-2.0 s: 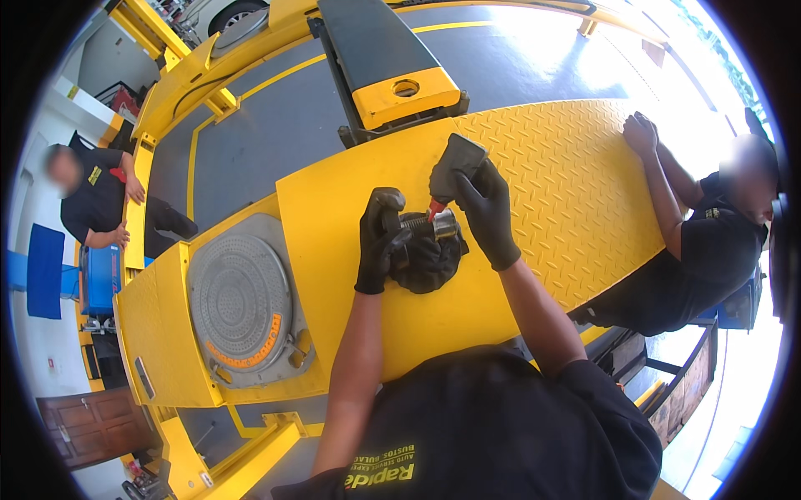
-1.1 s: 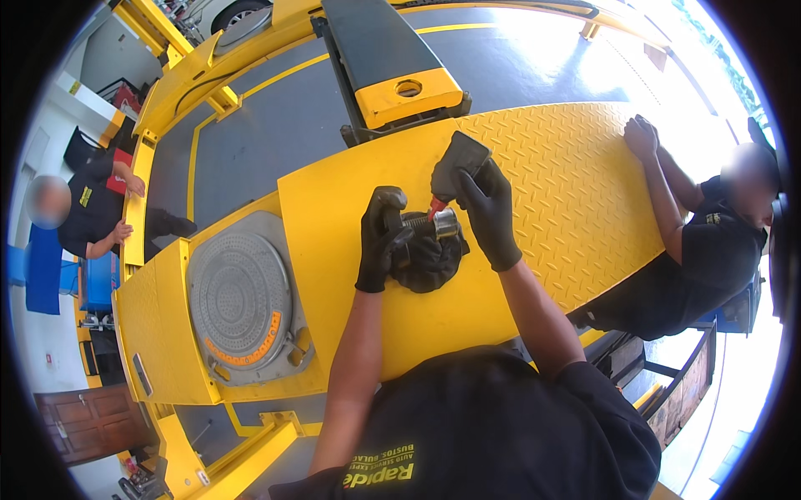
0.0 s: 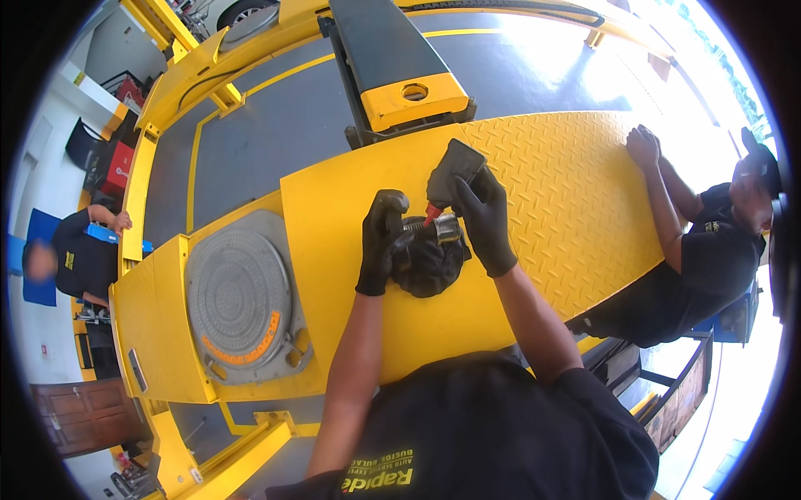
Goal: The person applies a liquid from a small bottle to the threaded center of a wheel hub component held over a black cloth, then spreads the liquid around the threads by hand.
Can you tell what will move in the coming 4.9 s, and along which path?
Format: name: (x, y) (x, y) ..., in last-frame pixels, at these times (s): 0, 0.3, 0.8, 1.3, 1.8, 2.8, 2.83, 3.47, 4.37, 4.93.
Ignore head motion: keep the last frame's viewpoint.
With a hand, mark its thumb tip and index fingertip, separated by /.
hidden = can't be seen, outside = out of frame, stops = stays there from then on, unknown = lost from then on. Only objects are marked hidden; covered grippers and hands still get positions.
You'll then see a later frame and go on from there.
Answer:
small dark bottle with red nozzle: (453, 175) (451, 176) (449, 176) (447, 180) (457, 173) (472, 158) stops
left hand: (411, 234)/(402, 209) (412, 232)/(402, 209) (411, 230)/(401, 209) (408, 232)/(402, 209) (405, 235)/(397, 211) (400, 243)/(397, 219) (399, 242)/(395, 219) (400, 239)/(397, 216) (397, 205)/(401, 208) (391, 213)/(396, 203)
right hand: (453, 181)/(453, 171) (452, 181)/(453, 176) (451, 182)/(451, 169) (447, 187)/(449, 172) (457, 177)/(449, 175) (457, 235)/(456, 214) (453, 242)/(452, 215) (448, 230)/(452, 238) (445, 238)/(445, 227) (439, 231)/(444, 220)

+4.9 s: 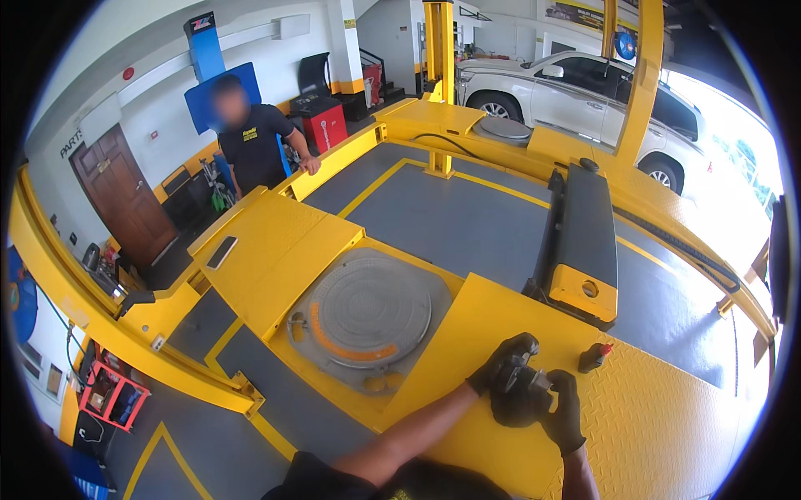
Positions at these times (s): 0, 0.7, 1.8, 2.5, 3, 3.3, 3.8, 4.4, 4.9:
left hand: (523, 353)/(530, 349) (528, 349)/(528, 355) (519, 359)/(525, 351) (523, 364)/(523, 357) (521, 364)/(520, 357) (524, 362)/(523, 359) (525, 366)/(524, 364) (531, 366)/(533, 365) (524, 364)/(527, 358)

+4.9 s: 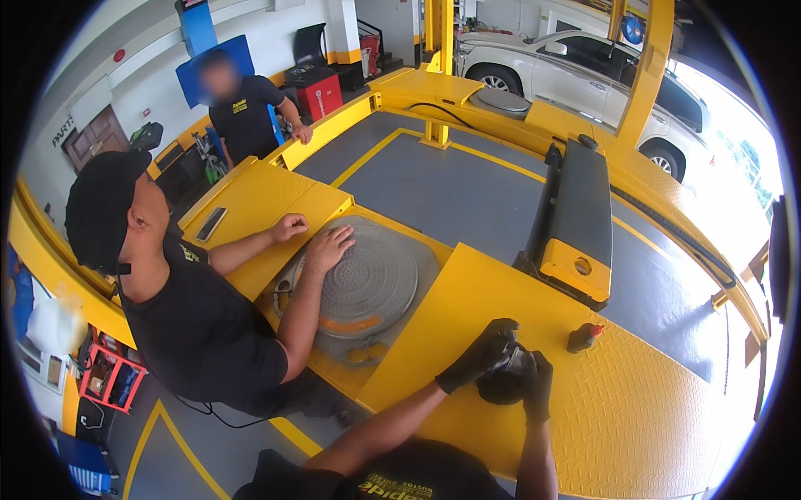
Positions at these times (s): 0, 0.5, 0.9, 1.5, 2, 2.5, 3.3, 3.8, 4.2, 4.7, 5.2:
threaded metal wheel hub component: (513, 355) (510, 355) (500, 353) stops
left hand: (506, 341)/(510, 335) (500, 345)/(503, 336) (501, 351)/(502, 331) (499, 355)/(500, 337) (498, 356)/(496, 334) (499, 348)/(496, 332) (495, 351)/(494, 328) (495, 353)/(494, 326) (495, 354)/(496, 330) (497, 353)/(499, 331) (493, 355)/(494, 328)
right hand: (516, 365)/(521, 354) (508, 370)/(511, 351) (513, 356)/(513, 347) (508, 364)/(511, 350) (505, 360)/(510, 344) (504, 358)/(512, 340) (506, 361)/(514, 340) (506, 365)/(513, 341) (504, 368)/(510, 345) (501, 360)/(506, 338) (505, 364)/(512, 341)

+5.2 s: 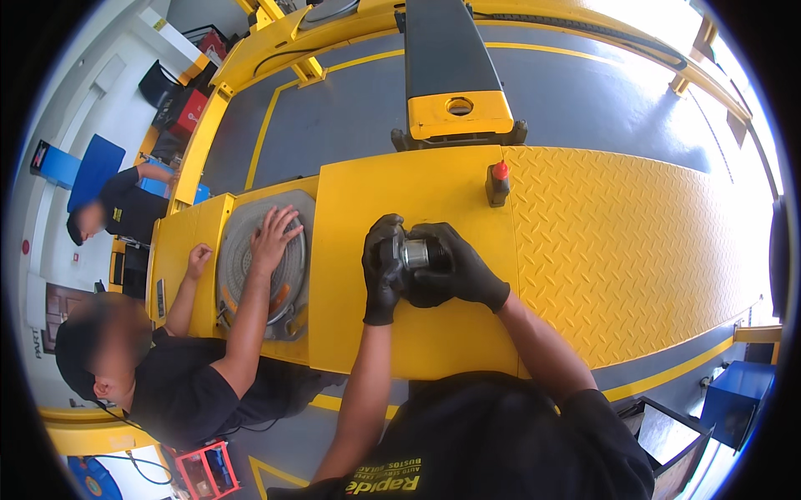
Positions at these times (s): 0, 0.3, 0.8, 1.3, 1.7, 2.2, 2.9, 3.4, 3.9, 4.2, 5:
small dark bottle with red nozzle: (498, 184) (498, 184) (498, 184) (498, 184) (498, 184) (498, 184) (498, 184) (498, 184) (498, 184) (498, 184) (479, 192)
right hand: (421, 262)/(420, 232) (420, 259)/(418, 234) (423, 265)/(419, 237) (418, 263)/(418, 237) (423, 273)/(420, 238) (418, 274)/(417, 242) (423, 269)/(417, 238) (420, 269)/(419, 239) (421, 263)/(420, 239) (462, 217)/(453, 209) (486, 194)/(471, 196)

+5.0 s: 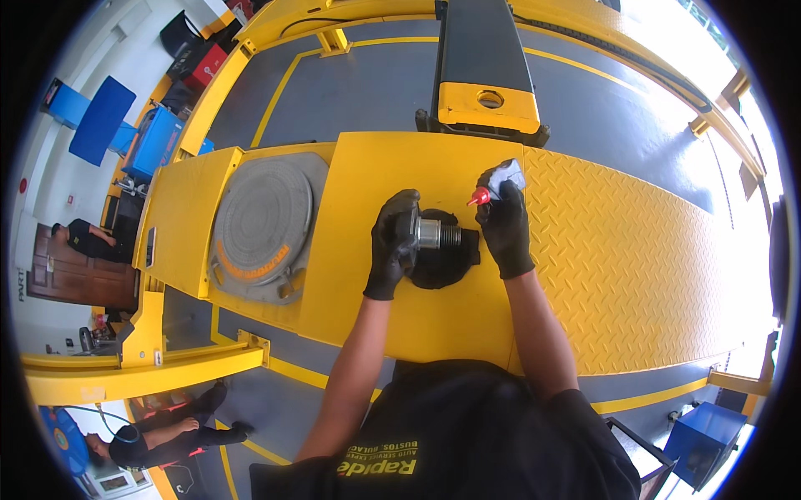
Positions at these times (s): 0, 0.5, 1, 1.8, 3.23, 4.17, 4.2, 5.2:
small dark bottle with red nozzle: (498, 184) (478, 190) (478, 189) (483, 190) (492, 188) (520, 184) stops
right hand: (504, 188)/(489, 186) (480, 189)/(468, 183) (477, 193)/(468, 185) (478, 200)/(475, 185) (490, 194)/(483, 187) (528, 183)/(512, 187) (528, 184)/(511, 187) (438, 249)/(443, 223)

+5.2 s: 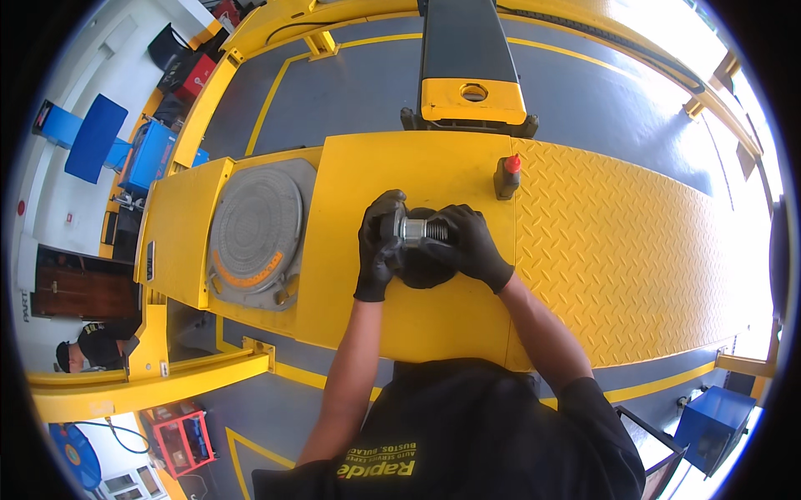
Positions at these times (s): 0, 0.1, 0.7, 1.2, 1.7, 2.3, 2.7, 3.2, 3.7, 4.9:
left hand: (398, 239)/(395, 202) (399, 239)/(394, 202) (395, 241)/(393, 203) (397, 237)/(396, 201) (398, 235)/(396, 201) (400, 239)/(396, 202) (399, 240)/(395, 202) (389, 219)/(387, 188) (135, 394)/(82, 251) (108, 327)/(110, 145)
right hand: (427, 248)/(431, 221) (426, 249)/(429, 224) (438, 254)/(433, 212) (455, 232)/(456, 209) (423, 245)/(422, 213) (420, 249)/(422, 221) (423, 251)/(423, 215) (419, 250)/(422, 214) (421, 252)/(422, 216) (426, 248)/(428, 216)

